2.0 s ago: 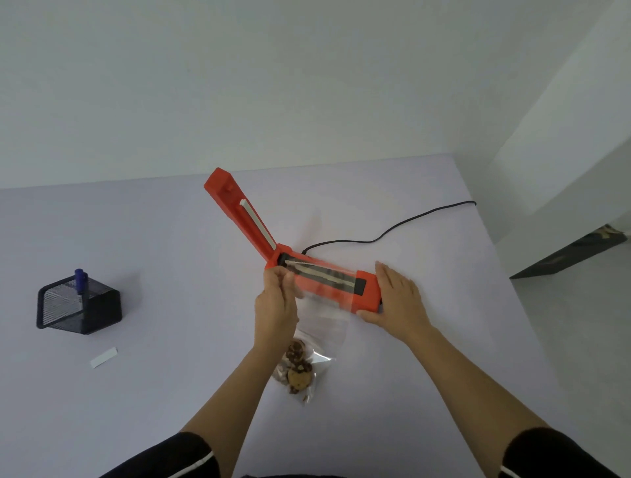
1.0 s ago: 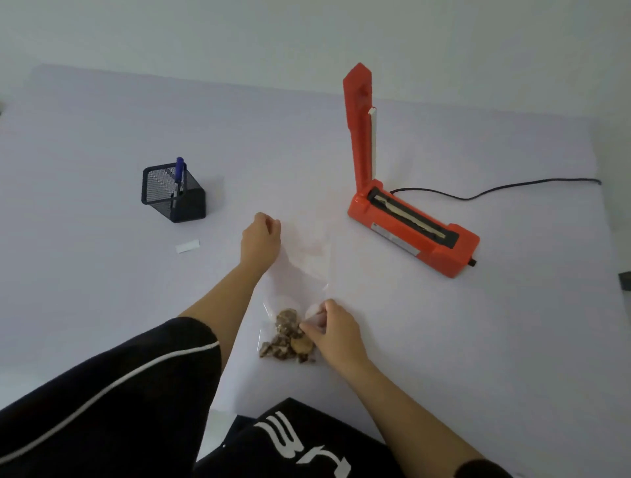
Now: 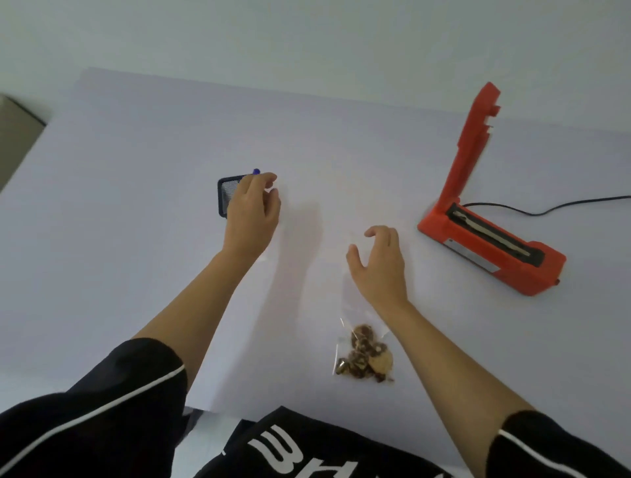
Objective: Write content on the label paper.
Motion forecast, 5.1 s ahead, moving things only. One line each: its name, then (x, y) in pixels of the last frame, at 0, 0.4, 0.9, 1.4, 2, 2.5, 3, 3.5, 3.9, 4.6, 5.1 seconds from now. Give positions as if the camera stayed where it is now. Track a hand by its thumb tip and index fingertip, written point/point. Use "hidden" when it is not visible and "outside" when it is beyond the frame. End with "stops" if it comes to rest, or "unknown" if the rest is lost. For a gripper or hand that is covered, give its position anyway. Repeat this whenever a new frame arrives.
blue marker pen: (256, 172) (256, 172) (245, 156) (249, 126) (272, 174) (288, 198) (291, 247) (288, 250) (284, 253) (283, 257) (280, 257)
small blue pen cap: hidden hidden (221, 182) (222, 160) (250, 207) (203, 253) (190, 263) stops
left hand: (265, 189)/(265, 177) (217, 191)/(218, 194) (209, 182)/(215, 196) (225, 163)/(230, 167) (240, 208)/(242, 232) (196, 252)/(203, 244) (189, 265)/(178, 248) (238, 264)/(237, 252) (243, 260)/(244, 254) (240, 252)/(241, 256) (240, 261)/(241, 255)
right hand: (351, 243)/(363, 233) (260, 177)/(263, 162) (254, 132)/(255, 133) (258, 68)/(265, 65) (277, 140)/(258, 182) (263, 181)/(269, 204) (259, 228)/(261, 246) (257, 226)/(267, 250) (256, 232)/(265, 253) stops

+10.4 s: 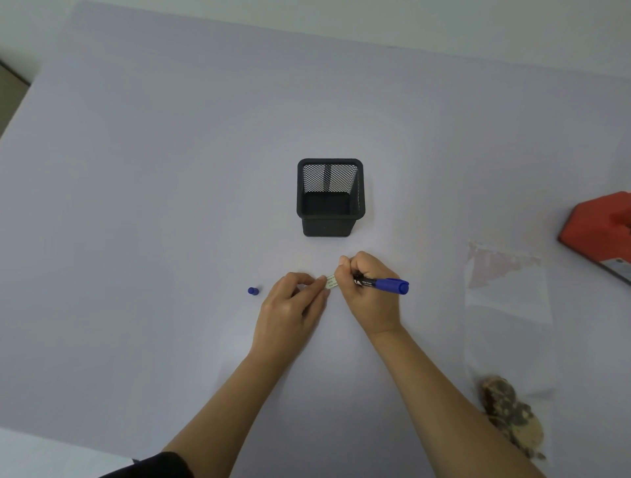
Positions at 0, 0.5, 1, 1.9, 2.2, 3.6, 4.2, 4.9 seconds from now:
blue marker pen: (376, 283) (373, 288) (374, 292) (372, 292) (372, 292) (429, 290) (462, 314) (439, 252)
small blue pen cap: (253, 291) (253, 291) (253, 291) (253, 291) (253, 291) (253, 291) (281, 278) (340, 248)
left hand: (323, 288)/(319, 279) (322, 287)/(319, 279) (323, 288)/(319, 278) (322, 289)/(319, 278) (322, 288)/(318, 278) (321, 290)/(319, 278) (256, 295)/(257, 275) (324, 244)/(337, 238)
right hand: (345, 259)/(353, 281) (342, 261)/(352, 282) (344, 260)/(352, 280) (343, 259)/(352, 279) (345, 259)/(353, 279) (392, 249)/(387, 271) (428, 279)/(420, 290) (418, 225)/(407, 236)

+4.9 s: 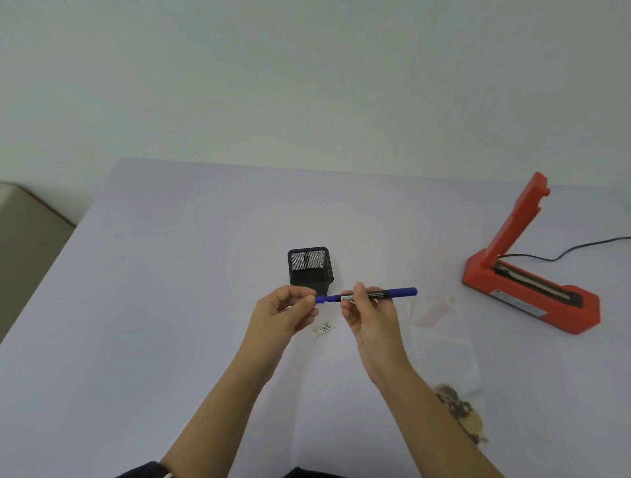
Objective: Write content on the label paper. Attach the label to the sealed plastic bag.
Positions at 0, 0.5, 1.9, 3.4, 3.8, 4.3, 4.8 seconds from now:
blue marker pen: (371, 295) (371, 291) (312, 263) stops
small white label: (321, 329) (321, 329) (321, 329) (315, 313) (314, 310) (316, 315) (315, 317)
left hand: (310, 298)/(317, 294) (319, 289)/(327, 294) (269, 276)/(269, 278) (306, 321)/(305, 303) (305, 312)/(306, 307) (308, 311)/(312, 311) (313, 315)/(316, 314)
right hand: (357, 282)/(353, 289) (352, 284)/(355, 288) (342, 256)/(355, 236) (324, 314)/(321, 308) (320, 312)/(318, 306) (316, 311)/(315, 293) (315, 315)/(313, 301)

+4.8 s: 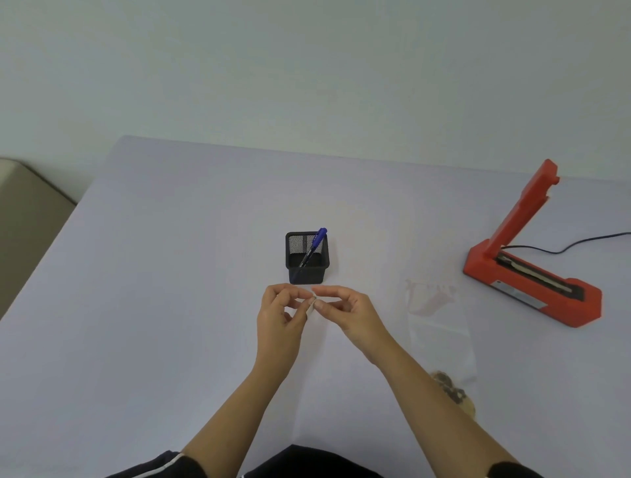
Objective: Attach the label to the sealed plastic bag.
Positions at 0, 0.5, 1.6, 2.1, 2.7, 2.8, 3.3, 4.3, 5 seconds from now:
small white label: (313, 301) (286, 292) (436, 324) (435, 326) (432, 328) stops
left hand: (311, 299)/(314, 298) (273, 296)/(273, 295) (421, 323)/(424, 321) (425, 324)/(427, 323) (421, 323)/(419, 320) (421, 324)/(415, 316) (428, 348)/(425, 331) (424, 351)/(419, 333) (422, 343)/(415, 316)
right hand: (313, 299)/(311, 285) (316, 297)/(323, 299) (451, 351)/(450, 326) (449, 348)/(448, 322) (452, 349)/(439, 333) (453, 348)/(439, 331) (448, 350)/(441, 333) (456, 350)/(440, 322) (452, 351)/(435, 323)

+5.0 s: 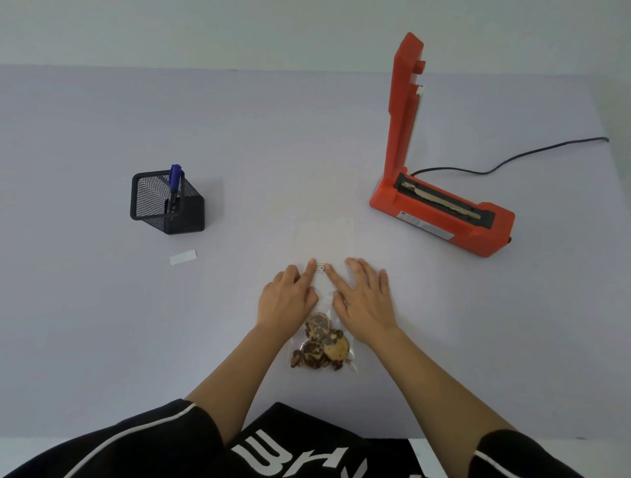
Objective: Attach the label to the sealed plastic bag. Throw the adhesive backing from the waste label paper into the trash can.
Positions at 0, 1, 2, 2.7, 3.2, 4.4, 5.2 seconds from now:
clear plastic bag of dried mushrooms: (323, 296) (325, 296) (293, 141) (300, 131) stops
blue marker pen: (174, 189) (174, 189) (174, 189) (174, 189) (183, 176) (254, 55) (254, 55)
small white label: (321, 268) (326, 267) (293, 114) (303, 106) stops
black mesh pen holder: (168, 202) (168, 202) (168, 202) (168, 202) (188, 198) (250, 63) (250, 63)
left hand: (311, 283)/(309, 255) (304, 315)/(289, 290) (273, 144)/(259, 130) (246, 106)/(226, 77) (197, 186)/(153, 157) (222, 105)/(210, 92) (176, 257)/(181, 257)
right hand: (339, 290)/(330, 261) (327, 336)/(357, 304) (295, 158)/(321, 131) (297, 150)/(318, 127) (254, 216)/(273, 185) (268, 218)/(284, 201) (219, 285)/(235, 260)

